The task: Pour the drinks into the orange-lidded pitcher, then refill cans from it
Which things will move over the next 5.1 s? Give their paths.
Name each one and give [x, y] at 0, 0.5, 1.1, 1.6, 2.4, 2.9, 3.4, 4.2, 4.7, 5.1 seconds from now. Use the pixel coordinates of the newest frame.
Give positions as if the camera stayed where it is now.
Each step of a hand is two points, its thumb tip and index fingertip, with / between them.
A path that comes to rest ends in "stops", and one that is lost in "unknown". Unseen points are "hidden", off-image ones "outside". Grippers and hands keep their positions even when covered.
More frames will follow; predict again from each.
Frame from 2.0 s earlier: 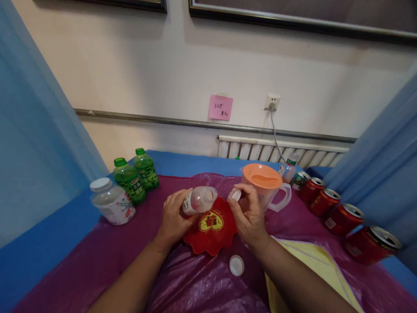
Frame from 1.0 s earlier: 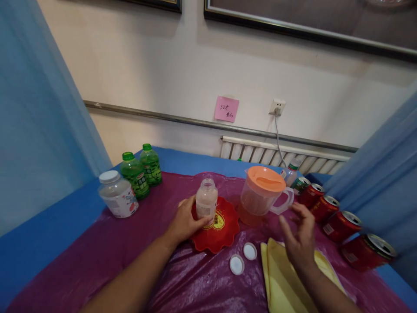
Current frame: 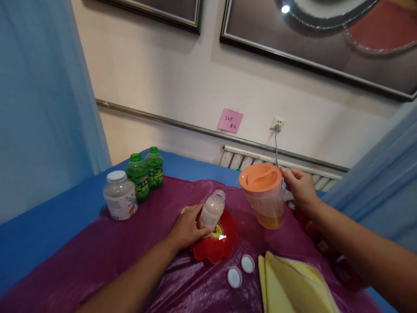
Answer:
clear pitcher with orange lid: [265, 195] [262, 187] [258, 188] [258, 188] [258, 188] [259, 188] [261, 187] [263, 187] stops
left hand: [212, 229]/[210, 208] [213, 233]/[212, 212] [214, 234]/[212, 215] [214, 235]/[213, 214] [215, 238]/[213, 214] stops
right hand: [281, 169]/[290, 183] [269, 158]/[286, 171] [260, 159]/[282, 169] [260, 160]/[281, 168] [259, 160]/[279, 168] [260, 160]/[280, 168] [261, 159]/[281, 167] [264, 158]/[285, 166] [264, 157]/[288, 166] [264, 157]/[289, 165]

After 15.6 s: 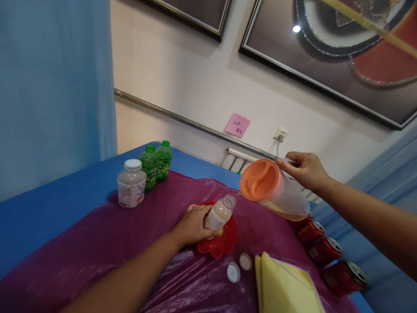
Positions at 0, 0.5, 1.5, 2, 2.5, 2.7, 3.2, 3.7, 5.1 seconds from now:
clear plastic bottle with white and yellow label: [220, 214] [219, 215] [215, 215] [209, 204] [211, 205] [214, 213] [223, 224] [228, 228] [294, 207]
clear pitcher with orange lid: [274, 190] [272, 191] [256, 202] stops
left hand: [218, 235]/[218, 213] [219, 235]/[219, 212] [215, 231]/[218, 211] [215, 216]/[209, 199] [216, 221]/[212, 200] [218, 227]/[215, 204] [223, 234]/[226, 212] [228, 237]/[232, 216] [218, 211]/[214, 202]
right hand: [275, 162]/[297, 171] [273, 164]/[293, 173] [279, 185]/[280, 198] [289, 198]/[286, 203] [239, 226]/[245, 213] [230, 232]/[242, 209] [228, 242]/[241, 212] [229, 244]/[241, 213] [296, 201]/[303, 198]

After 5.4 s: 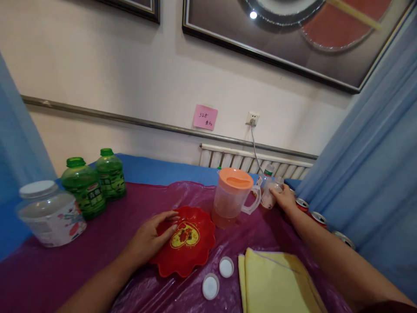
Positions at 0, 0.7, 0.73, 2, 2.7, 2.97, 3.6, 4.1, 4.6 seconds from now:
clear plastic bottle with white and pink label: [52, 217] [52, 217] [52, 217] [52, 217] [52, 217] [52, 217] [133, 197] [180, 214] [181, 218]
white bottle cap: [38, 188] [38, 188] [38, 188] [38, 188] [38, 188] [38, 188] [144, 172] [205, 217] [207, 222]
left hand: [179, 225]/[179, 214] [173, 221]/[173, 211] [171, 219]/[170, 209] [154, 214]/[152, 208] [117, 230]/[110, 214] [60, 230]/outside [141, 211]/[122, 192] [172, 223]/[177, 203] [173, 227]/[176, 206]
right hand: [270, 189]/[276, 184] [278, 205]/[283, 196] [276, 211]/[280, 201] outside outside outside [192, 262]/[186, 250] [201, 227]/[208, 212] [202, 230]/[205, 221]

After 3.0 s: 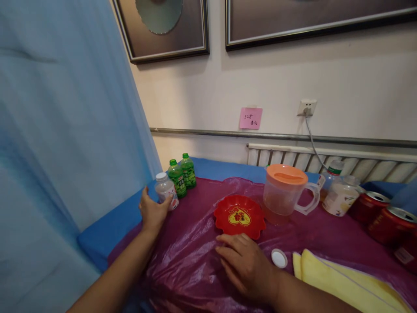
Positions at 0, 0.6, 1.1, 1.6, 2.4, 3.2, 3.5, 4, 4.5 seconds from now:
clear plastic bottle with white and pink label: [166, 191] [203, 179] [233, 195] [234, 198] [235, 198] [236, 199] [236, 199] [234, 195] [228, 191]
white bottle cap: [161, 177] [207, 162] [254, 200] [255, 203] [255, 200] [256, 201] [257, 202] [267, 198] [272, 241]
left hand: [171, 194]/[150, 187] [208, 189]/[196, 176] [228, 202]/[230, 187] [228, 204]/[230, 189] [228, 203]/[231, 187] [227, 204]/[231, 187] [227, 205]/[232, 188] [230, 203]/[228, 185] [233, 201]/[225, 187]
right hand: [226, 262]/[215, 253] [244, 229]/[239, 218] [251, 208]/[256, 197] [251, 210]/[253, 203] [254, 210]/[255, 193] [253, 211]/[259, 191] [255, 210]/[255, 196] [265, 206]/[267, 191] [275, 249]/[277, 244]

